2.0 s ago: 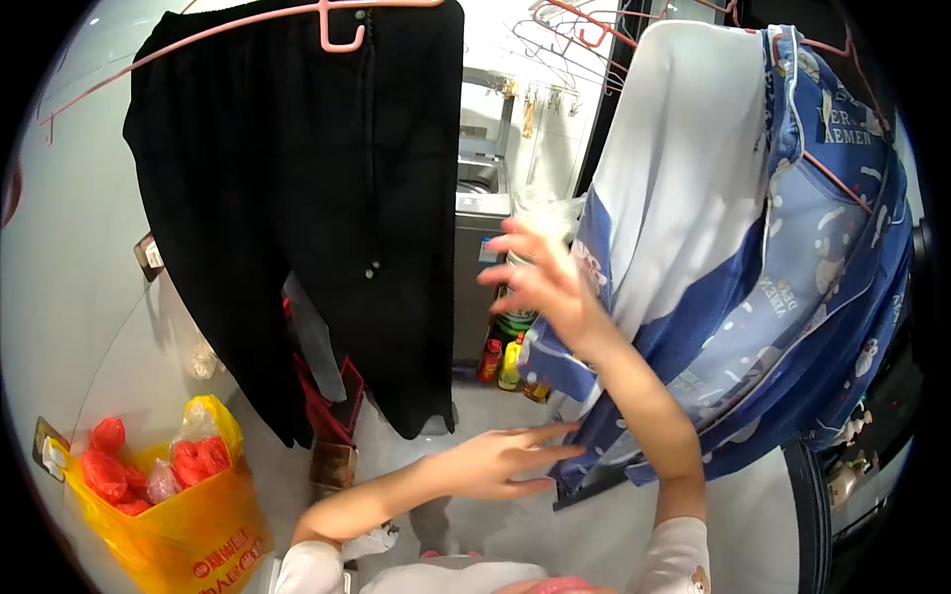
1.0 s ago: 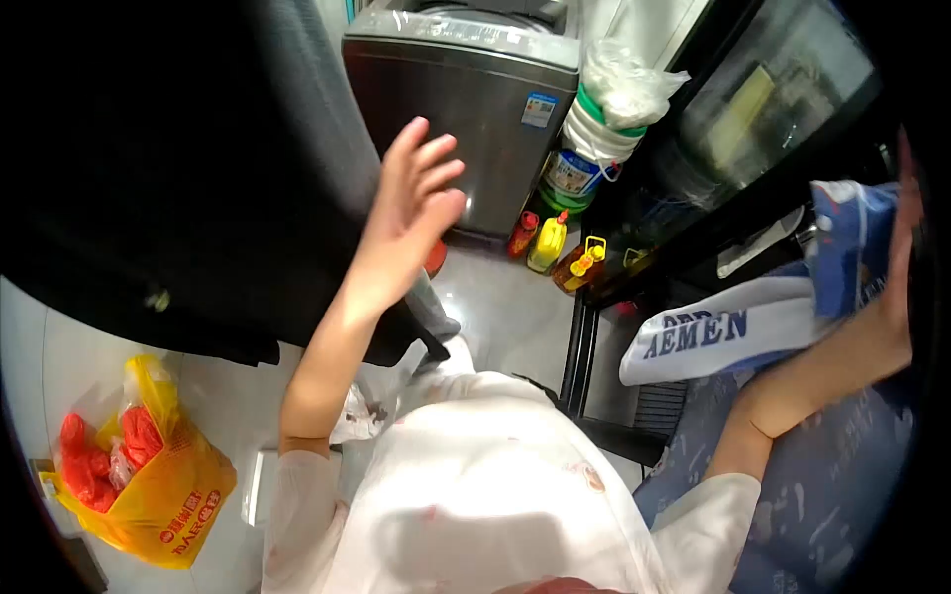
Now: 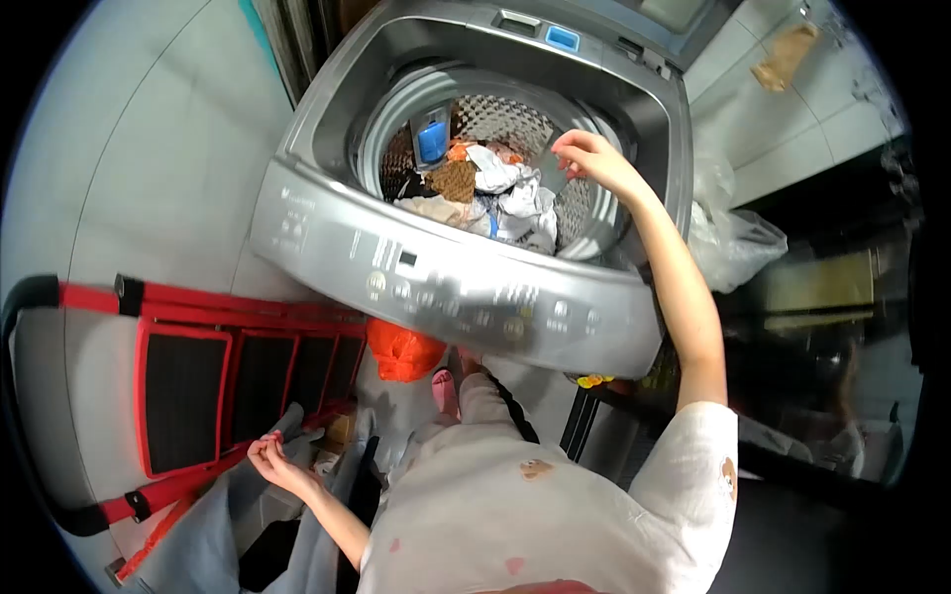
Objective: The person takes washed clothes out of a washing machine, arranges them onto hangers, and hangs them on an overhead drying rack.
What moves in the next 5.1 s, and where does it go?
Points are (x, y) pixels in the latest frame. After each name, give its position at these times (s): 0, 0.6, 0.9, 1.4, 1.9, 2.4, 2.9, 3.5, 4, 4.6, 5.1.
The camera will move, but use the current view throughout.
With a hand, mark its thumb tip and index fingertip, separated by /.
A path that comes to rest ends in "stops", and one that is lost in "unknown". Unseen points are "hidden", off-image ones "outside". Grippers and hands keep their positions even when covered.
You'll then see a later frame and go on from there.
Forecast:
brown zigzag cloth: (452, 180) (452, 180) (451, 177) (446, 129) (508, 31) (442, 318) (441, 366) (431, 390) (424, 370) (366, 506) (294, 512)
left hand: (267, 436)/(267, 439) (334, 218)/(325, 198) (335, 219)/(328, 208) (331, 217)/(328, 205) (377, 213)/(331, 139) (412, 406)/(441, 388) (418, 456)/(424, 418) (395, 528)/(391, 530) (360, 534)/(360, 525) (307, 525)/(319, 526) (245, 521)/(250, 508)
right hand: (559, 152)/(555, 156) (494, 178)/(499, 181) (456, 190)/(461, 200) (446, 110)/(458, 115) outside (514, 414)/(517, 376) (450, 430)/(448, 409) (457, 439)/(455, 427) (456, 425)/(451, 413) (426, 463)/(432, 454) (362, 442)/(368, 436)

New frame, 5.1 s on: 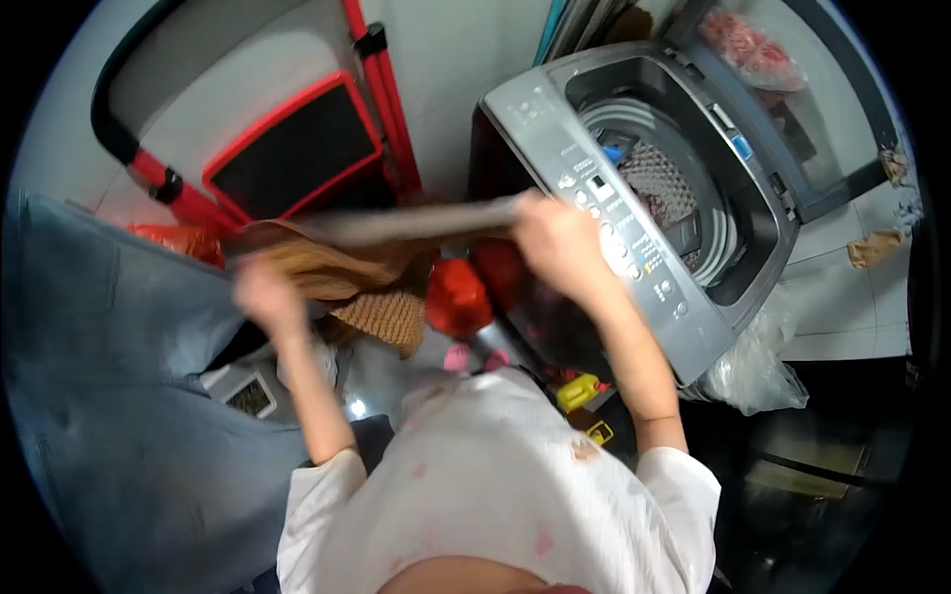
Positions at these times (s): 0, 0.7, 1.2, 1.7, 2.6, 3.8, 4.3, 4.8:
brown zigzag cloth: (371, 267) (531, 147) (586, 147) (550, 190) (539, 164) stops
blue zigzag cloth: hidden hidden hidden hidden hidden (786, 176) (617, 318) (459, 377)
left hand: (298, 249)/(304, 251) outside (652, 76)/(647, 62) (618, 135)/(602, 134) (611, 141)/(603, 133) (736, 212)/(731, 216) (575, 417)/(574, 422) (425, 354)/(431, 344)
right hand: (511, 245)/(519, 243) (718, 95)/(700, 105) (723, 132)/(717, 142) (656, 218)/(654, 223) (592, 228)/(594, 232) (845, 255)/(821, 214) (618, 478)/(624, 452) (530, 400)/(519, 380)

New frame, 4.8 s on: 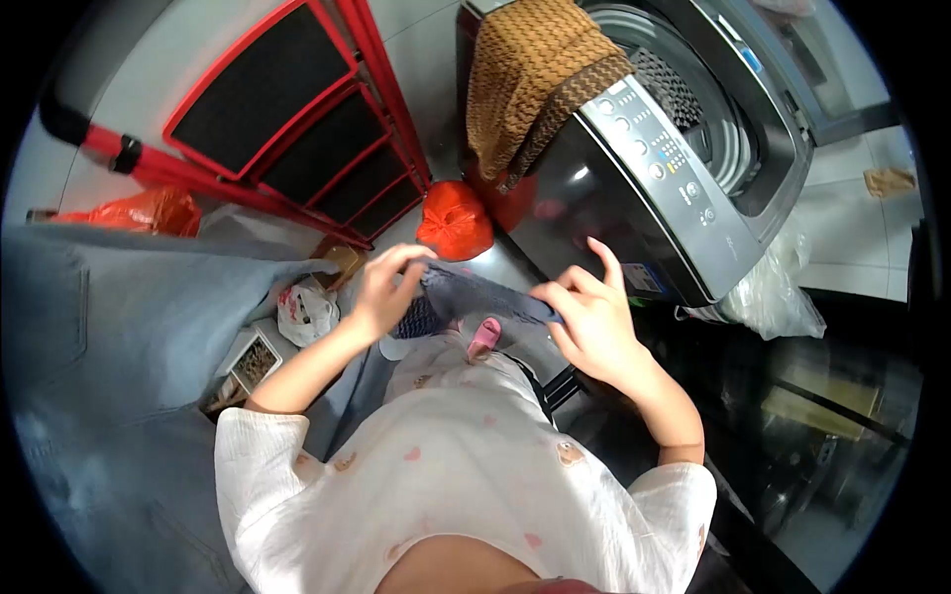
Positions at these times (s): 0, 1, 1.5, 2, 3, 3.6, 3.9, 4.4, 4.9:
blue zigzag cloth: (468, 300) (377, 183) (414, 4) (470, 19) (543, 48) stops
cream patterned cloth: (546, 144) (546, 144) (546, 144) (546, 144) (546, 144) (546, 144) (554, 154) (539, 150) (569, 145)
white camisole: (594, 144) (594, 144) (594, 144) (594, 144) (594, 144) (622, 135) (645, 128) stops
left hand: (426, 277)/(432, 265) (266, 163)/(262, 151) unknown
right hand: (556, 319)/(542, 295) (507, 142)/(505, 126) outside unknown

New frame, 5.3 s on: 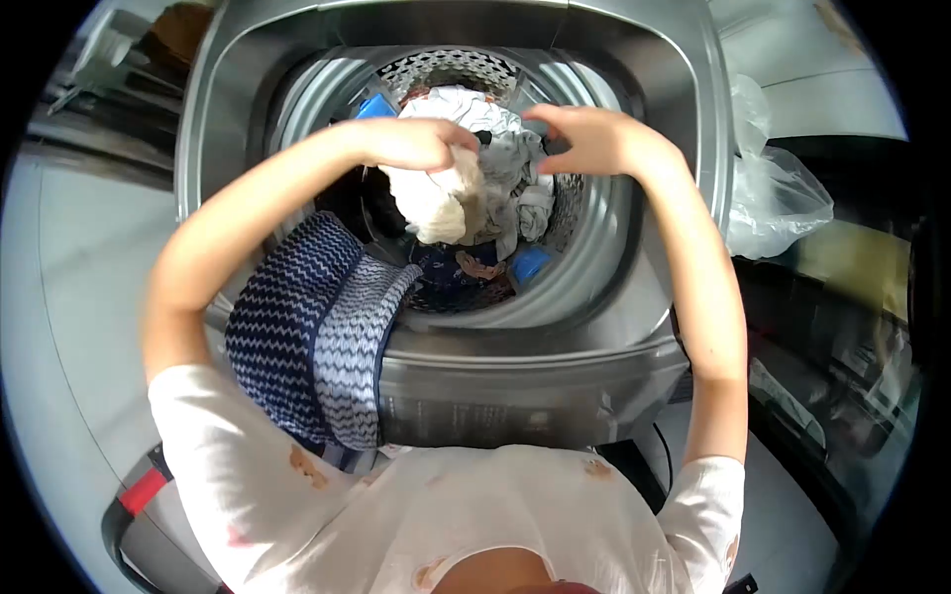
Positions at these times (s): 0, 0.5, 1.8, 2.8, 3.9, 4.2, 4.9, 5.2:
cream patterned cloth: (438, 196) outside (440, 591) (338, 552) hidden hidden (297, 300) (297, 300)
left hand: (437, 168)/(471, 163) outside outside outside unknown
right hand: (545, 168)/(527, 111) (686, 555)/(712, 538) (491, 535)/(483, 530) outside unknown

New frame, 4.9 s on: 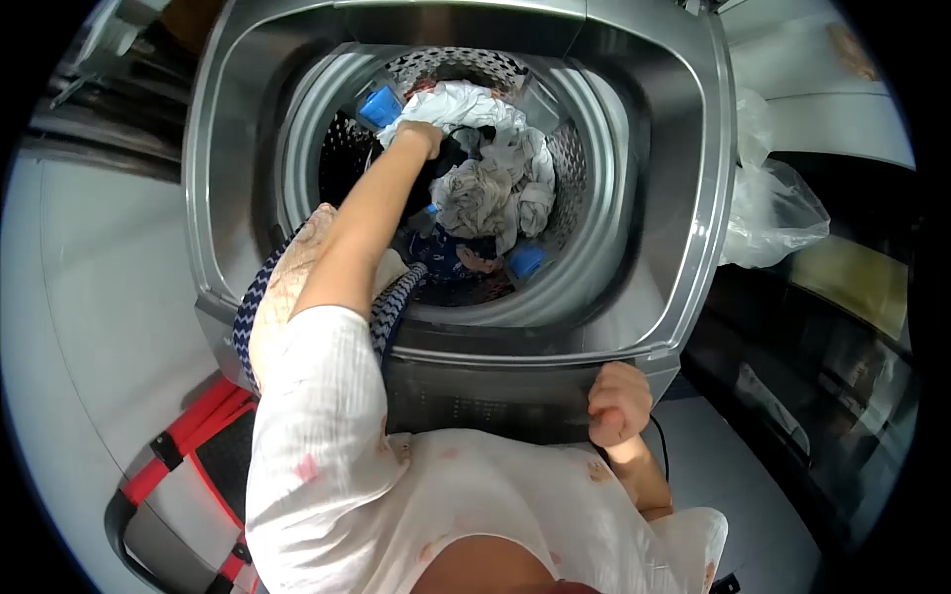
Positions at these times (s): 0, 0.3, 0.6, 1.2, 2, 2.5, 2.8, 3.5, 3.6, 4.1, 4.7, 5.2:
white camisole: (475, 198) (475, 198) (475, 187) (430, 189) (431, 198) (431, 195) (432, 194) (443, 197) (443, 196) (477, 289) (679, 462) outside
crumpled white garment: (528, 175) (528, 175) (528, 175) (528, 175) (528, 175) (528, 175) (528, 175) (528, 175) (528, 175) (406, 291) (422, 388) (427, 414)
left hand: (431, 155)/(423, 145) (470, 193)/(490, 176) (487, 217)/(491, 207) (470, 220)/(475, 212) (459, 256)/(470, 241) (455, 222)/(454, 213) (437, 218)/(441, 205) (434, 179)/(428, 178) (442, 179)/(436, 177) (325, 324)/(384, 298) (440, 456)/(444, 430) (601, 585)/(625, 586)
right hand: (611, 413)/(597, 407) (613, 417)/(592, 397) (605, 405)/(593, 389) (598, 385)/(594, 384) (598, 375)/(594, 377) (597, 373)/(597, 377) (597, 372)/(595, 376) (589, 372)/(592, 376) (585, 371)/(588, 378) (519, 287)/(524, 235) (770, 555)/(808, 531) outside

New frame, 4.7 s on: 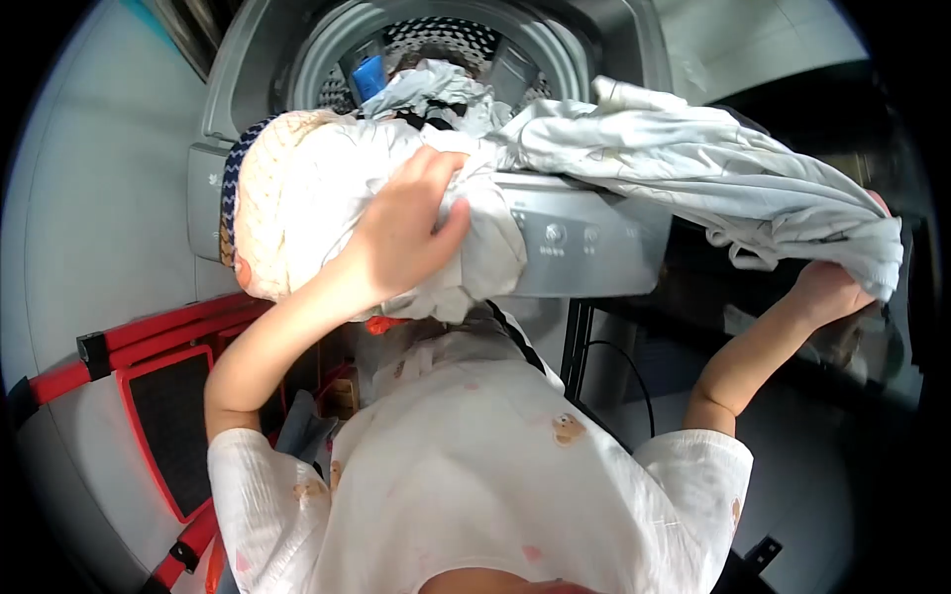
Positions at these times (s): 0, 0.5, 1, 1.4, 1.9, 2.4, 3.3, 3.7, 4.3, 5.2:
white camisole: (713, 171) (725, 437) (626, 464) (562, 457) (502, 495) (487, 593) outside outside outside outside
crumpled white garment: (423, 223) (431, 241) stops
left hand: (463, 213)/(472, 161) (702, 451)/(735, 430) (520, 452)/(532, 439) (391, 464)/(386, 447) (314, 516)/(327, 512) outside outside outside outside outside
right hand: (855, 221)/(863, 186) (826, 463)/(855, 432) (743, 397)/(730, 374) (709, 405)/(703, 384) (672, 403)/(658, 394) (578, 592)/outside outside outside unknown

